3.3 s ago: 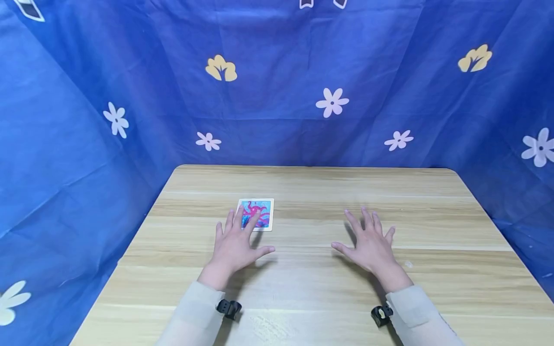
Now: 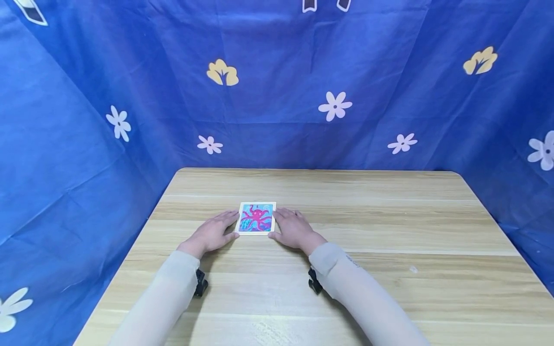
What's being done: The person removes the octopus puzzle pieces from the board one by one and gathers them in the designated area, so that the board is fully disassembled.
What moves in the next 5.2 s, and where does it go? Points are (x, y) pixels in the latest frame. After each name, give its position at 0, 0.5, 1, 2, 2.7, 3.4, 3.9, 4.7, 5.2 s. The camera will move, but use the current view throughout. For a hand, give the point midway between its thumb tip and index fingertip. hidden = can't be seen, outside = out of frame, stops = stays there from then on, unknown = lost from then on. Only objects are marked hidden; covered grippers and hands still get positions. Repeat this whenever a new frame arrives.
square wooden octopus puzzle board: (256, 218) (258, 220) (266, 224) (289, 233) (304, 243) (312, 252) (315, 257) (316, 262) (315, 262)
blue corner puzzle piece with pink tentacle tip: (247, 209) (248, 210) (256, 214) (279, 222) (293, 232) (301, 239) (304, 244) stops
blue and pink edge puzzle piece: (257, 209) (259, 210) (267, 214) (289, 223) (304, 232) (312, 239) (315, 245) (316, 249) (316, 249)
light blue corner puzzle piece: (267, 209) (269, 211) (277, 214) (301, 223) (315, 232) (324, 240) (327, 246) (328, 250) (328, 251)
puzzle piece with pink tentacles: (246, 218) (247, 220) (255, 224) (279, 232) (293, 242) (301, 251) (303, 256) (304, 262) (304, 262)
left hand: (223, 225) (225, 227) (234, 232) (256, 241) (270, 251) (278, 260) (280, 265) (280, 271) (283, 271)
right hand: (256, 223) (258, 225) (267, 229) (291, 240) (307, 251) (316, 261) (319, 266) (321, 273) (320, 266)

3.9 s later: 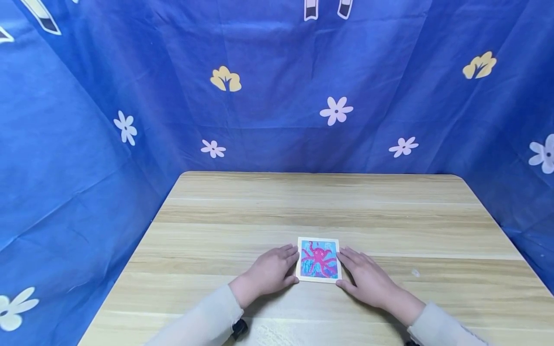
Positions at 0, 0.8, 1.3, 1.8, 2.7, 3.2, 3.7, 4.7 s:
left hand: (284, 268) (284, 274) (287, 274) (293, 276) (298, 283) stops
right hand: (323, 269) (325, 275) (324, 268) (309, 256) (290, 248) stops

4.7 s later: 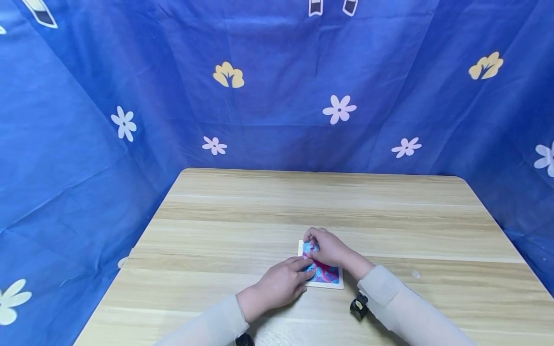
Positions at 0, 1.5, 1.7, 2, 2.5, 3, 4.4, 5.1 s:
blue corner puzzle piece with pink tentacle tip: (309, 247) (347, 237) (350, 237) stops
right hand: (293, 250) (333, 234) (337, 234) (340, 233) (340, 233) (331, 232) (298, 248) (299, 249)

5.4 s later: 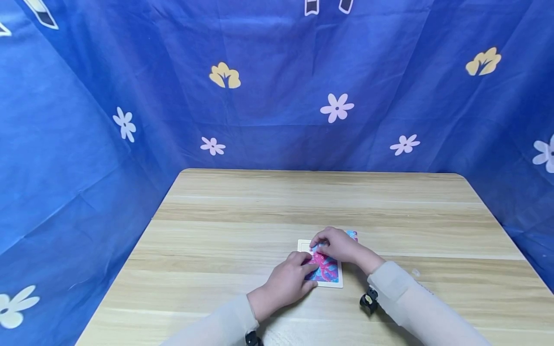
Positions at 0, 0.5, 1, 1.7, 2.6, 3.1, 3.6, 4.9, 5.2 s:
blue and pink edge puzzle piece: (318, 248) (318, 247) (322, 243) (351, 235) (369, 238) stops
right hand: (301, 250) (304, 246) (310, 239) (337, 232) (355, 234) (357, 235) (352, 230) (317, 252) (316, 255)

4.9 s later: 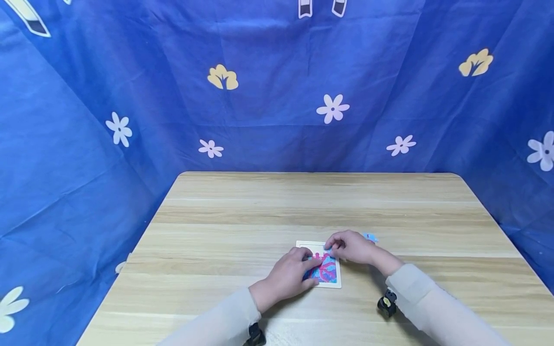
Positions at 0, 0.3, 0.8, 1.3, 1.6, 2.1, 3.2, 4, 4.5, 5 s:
light blue corner puzzle piece: (329, 252) (329, 252) (332, 254) (331, 252) (331, 251) (343, 245) (383, 243) (390, 243) stops
right hand: (315, 252) (314, 256) (315, 259) (316, 252) (316, 250) (331, 242) (370, 239) (378, 240) (376, 234) (360, 234)

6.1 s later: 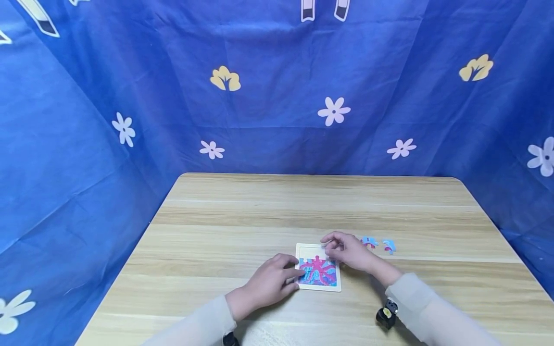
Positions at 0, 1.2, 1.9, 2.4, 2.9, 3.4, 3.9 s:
puzzle piece with pink tentacles: (306, 264) (306, 264) (303, 260) (303, 261) (308, 255) (329, 253) (347, 255)
right hand: (309, 248) (294, 258) (293, 259) (293, 259) (298, 253) (318, 250) (337, 252)

